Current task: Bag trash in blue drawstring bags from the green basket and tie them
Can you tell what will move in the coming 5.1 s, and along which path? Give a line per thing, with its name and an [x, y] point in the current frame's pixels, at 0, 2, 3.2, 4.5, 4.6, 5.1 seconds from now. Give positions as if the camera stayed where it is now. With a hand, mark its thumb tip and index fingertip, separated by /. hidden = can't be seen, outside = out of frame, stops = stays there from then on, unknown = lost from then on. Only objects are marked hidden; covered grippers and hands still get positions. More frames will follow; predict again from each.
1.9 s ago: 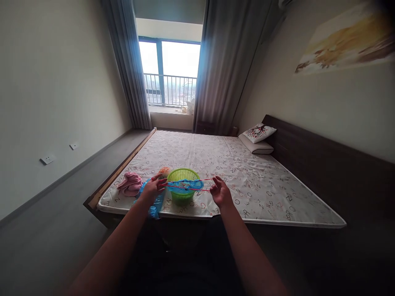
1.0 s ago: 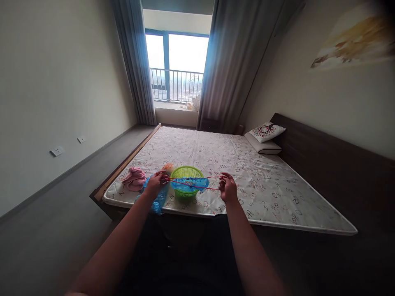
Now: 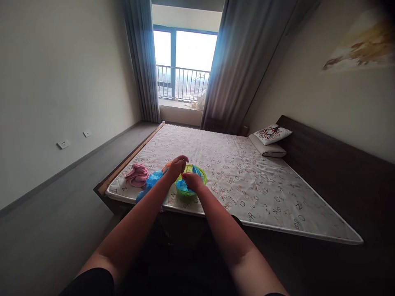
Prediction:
blue drawstring trash bag: [184, 186] [196, 185] [187, 187] stops
left hand: [184, 163]/[186, 161] [200, 177]/[196, 180] [188, 170]/[188, 173] [192, 174]/[191, 178] stops
right hand: [184, 179]/[182, 180] [191, 165]/[186, 159] [187, 179]/[187, 180] [186, 176]/[185, 176] [186, 176]/[187, 176] [191, 175]/[192, 174]

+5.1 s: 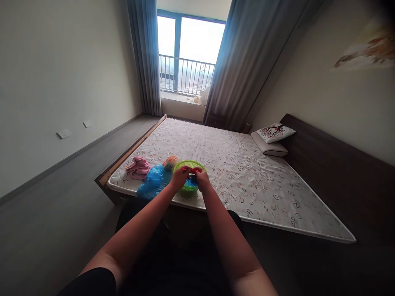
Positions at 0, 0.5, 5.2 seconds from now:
green plastic basket: [189, 178] [189, 178] [216, 176]
left hand: [191, 169]/[192, 171] [189, 170]/[190, 172] [174, 206]/[181, 199]
right hand: [192, 170]/[194, 169] [192, 173]/[192, 172] [215, 183]/[217, 186]

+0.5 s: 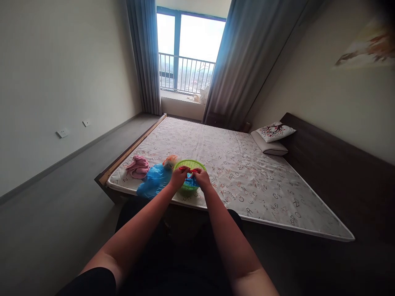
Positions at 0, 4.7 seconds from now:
green plastic basket: [189, 178] [216, 175]
left hand: [189, 169]/[190, 172] [174, 205]/[181, 198]
right hand: [192, 172]/[192, 172] [215, 182]/[217, 185]

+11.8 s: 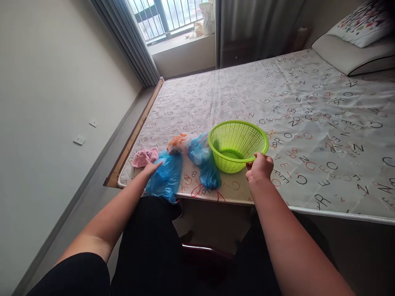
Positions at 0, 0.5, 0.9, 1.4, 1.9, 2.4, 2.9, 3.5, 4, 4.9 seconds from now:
blue drawstring trash bag: hidden hidden [196, 170] [230, 145] [228, 146] [233, 146] [230, 145] [227, 146] [231, 145] [233, 146]
right hand: [255, 154]/[260, 155] [249, 152]/[257, 145] [206, 155]/[205, 149] [255, 137]/[267, 123] [238, 139]/[238, 130] [259, 142]/[253, 138] [255, 141]/[254, 139] [246, 143]/[242, 142] [214, 165]/[215, 164] [314, 136]/[310, 138]

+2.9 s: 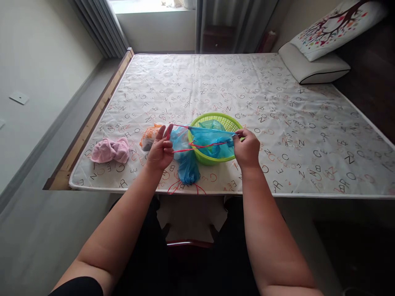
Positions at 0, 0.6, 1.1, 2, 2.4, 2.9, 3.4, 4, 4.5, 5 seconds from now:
blue drawstring trash bag: [212, 140] [210, 140] [213, 139] [215, 141] [212, 141] [210, 143] [218, 140] [221, 143] [208, 149] [209, 144]
left hand: [170, 138]/[167, 126] [177, 134]/[180, 127] [191, 139]/[184, 134] [171, 130]/[174, 136] [184, 137]/[185, 131] [191, 146]/[193, 143] [196, 146]/[180, 131] [207, 157]/[209, 151] [176, 130]/[172, 135] [187, 140]/[183, 139]
right hand: [235, 136]/[234, 134] [227, 137]/[224, 136] [195, 161]/[196, 160] [283, 133]/[280, 135] unknown

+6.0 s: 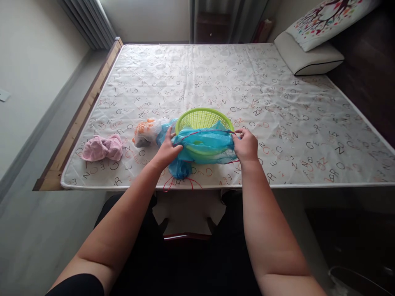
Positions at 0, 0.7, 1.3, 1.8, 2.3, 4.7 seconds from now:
blue drawstring trash bag: [205, 144] [204, 144] [207, 152] [206, 164] [206, 170] [207, 163]
green plastic basket: [204, 133] [202, 136] [206, 148] [207, 165] [208, 172] [212, 164]
left hand: [183, 147]/[177, 127] [174, 137]/[172, 133] [175, 136]/[173, 140] [183, 139]/[180, 143] [187, 153]/[184, 153] [161, 127]/[158, 126]
right hand: [232, 135]/[234, 131] [234, 132]/[232, 135] [237, 127]/[239, 137] [228, 138]/[226, 140] [219, 145]/[218, 147] [224, 142]/[225, 141]

